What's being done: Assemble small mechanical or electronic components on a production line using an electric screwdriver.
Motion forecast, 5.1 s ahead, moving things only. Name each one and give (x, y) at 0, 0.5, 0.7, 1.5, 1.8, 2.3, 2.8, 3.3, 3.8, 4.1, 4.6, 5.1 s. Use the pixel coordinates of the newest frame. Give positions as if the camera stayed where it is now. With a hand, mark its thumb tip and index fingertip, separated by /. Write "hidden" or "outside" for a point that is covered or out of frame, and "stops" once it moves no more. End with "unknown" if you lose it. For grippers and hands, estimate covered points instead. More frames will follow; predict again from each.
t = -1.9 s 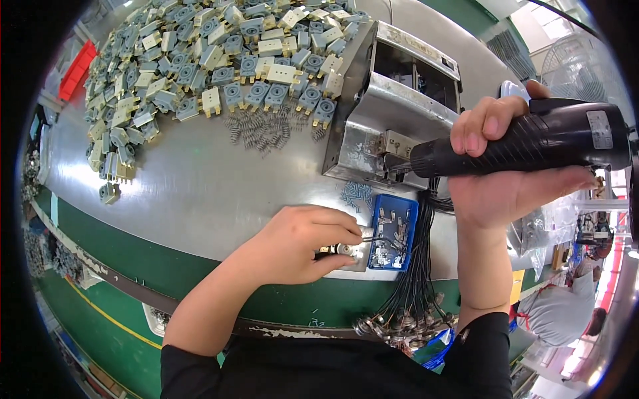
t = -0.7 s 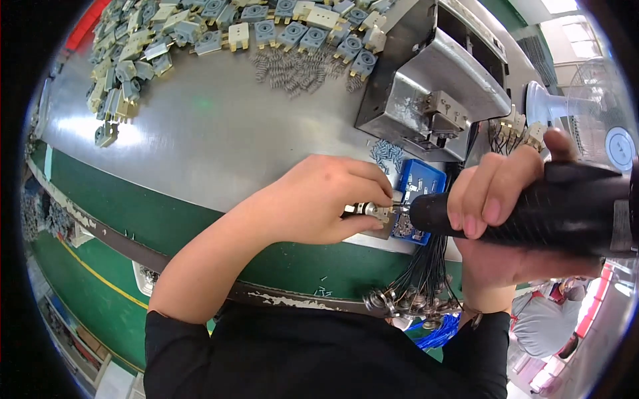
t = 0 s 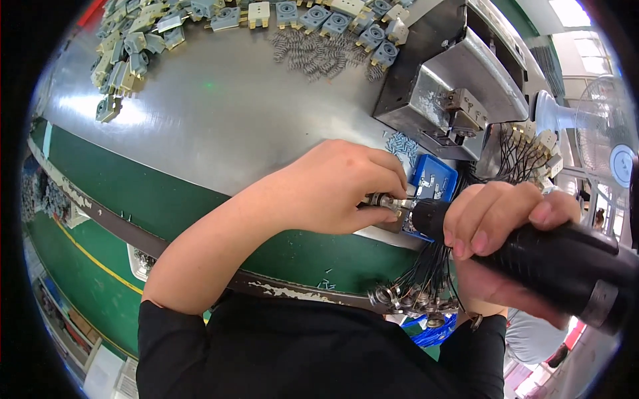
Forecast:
black electric screwdriver: (534, 257) (527, 263) (569, 230) (594, 134) (597, 142) (583, 195) (581, 206) (558, 211) (543, 213) (535, 225) (530, 226) (521, 242)
left hand: (383, 216)/(397, 196) (383, 214)/(396, 195) (385, 216)/(399, 197) (375, 218)/(393, 197) (378, 219)/(396, 196) (392, 214)/(403, 185) (393, 205)/(395, 195) (388, 226)/(391, 198) stops
right hand: (559, 340)/(559, 142) (548, 346)/(545, 182) (594, 330)/(619, 145) unknown

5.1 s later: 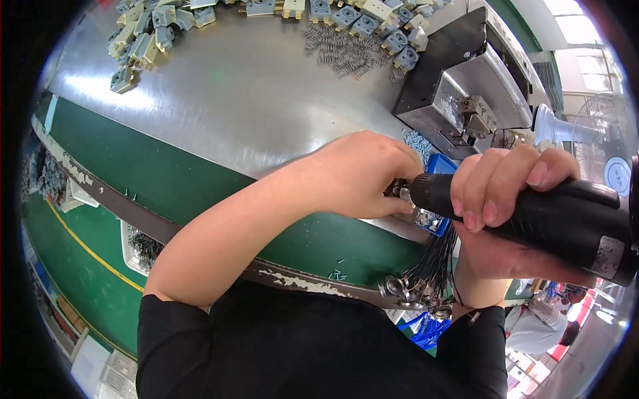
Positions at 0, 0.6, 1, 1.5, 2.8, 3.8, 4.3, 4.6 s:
black electric screwdriver: (529, 214) (534, 182) (524, 158) (520, 153) (541, 189) (523, 227) (526, 220) (525, 228)
left hand: (401, 212)/(403, 189) (399, 211)/(410, 186) (401, 212)/(411, 190) (403, 213)/(409, 190) (401, 210)/(405, 187) (392, 203)/(409, 182) (395, 207)/(407, 182) (403, 209)/(405, 187)
right hand: (569, 327)/(540, 173) (597, 283)/(571, 96) (616, 263)/(534, 55) (628, 241)/(511, 32) (605, 292)/(537, 83) (568, 319)/(537, 174) (580, 308)/(535, 170) (577, 326)/(541, 184)

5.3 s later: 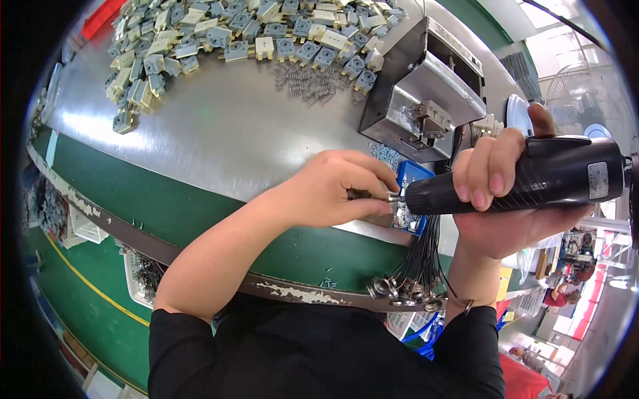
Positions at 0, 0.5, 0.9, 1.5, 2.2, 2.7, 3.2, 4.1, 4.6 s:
black electric screwdriver: (521, 182) (545, 144) (532, 118) (526, 113) (522, 130) (487, 163) (485, 182) (515, 142) (468, 99)
left hand: (377, 220)/(383, 202) (378, 224)/(388, 190) (372, 218)/(381, 195) (373, 217)/(381, 195) (378, 217)/(383, 193) (379, 217)/(378, 196) (381, 216)/(379, 196) (375, 215)/(387, 190) (360, 230)/(367, 212)
right hand: (603, 212)/(536, 81) (599, 187)/(557, 89) (588, 147)/(534, 70) (583, 132)/(515, 60) (597, 167)/(500, 64) (577, 210)/(468, 68) (561, 256)/(465, 126) (582, 195)/(490, 66) (459, 183)/(474, 151)

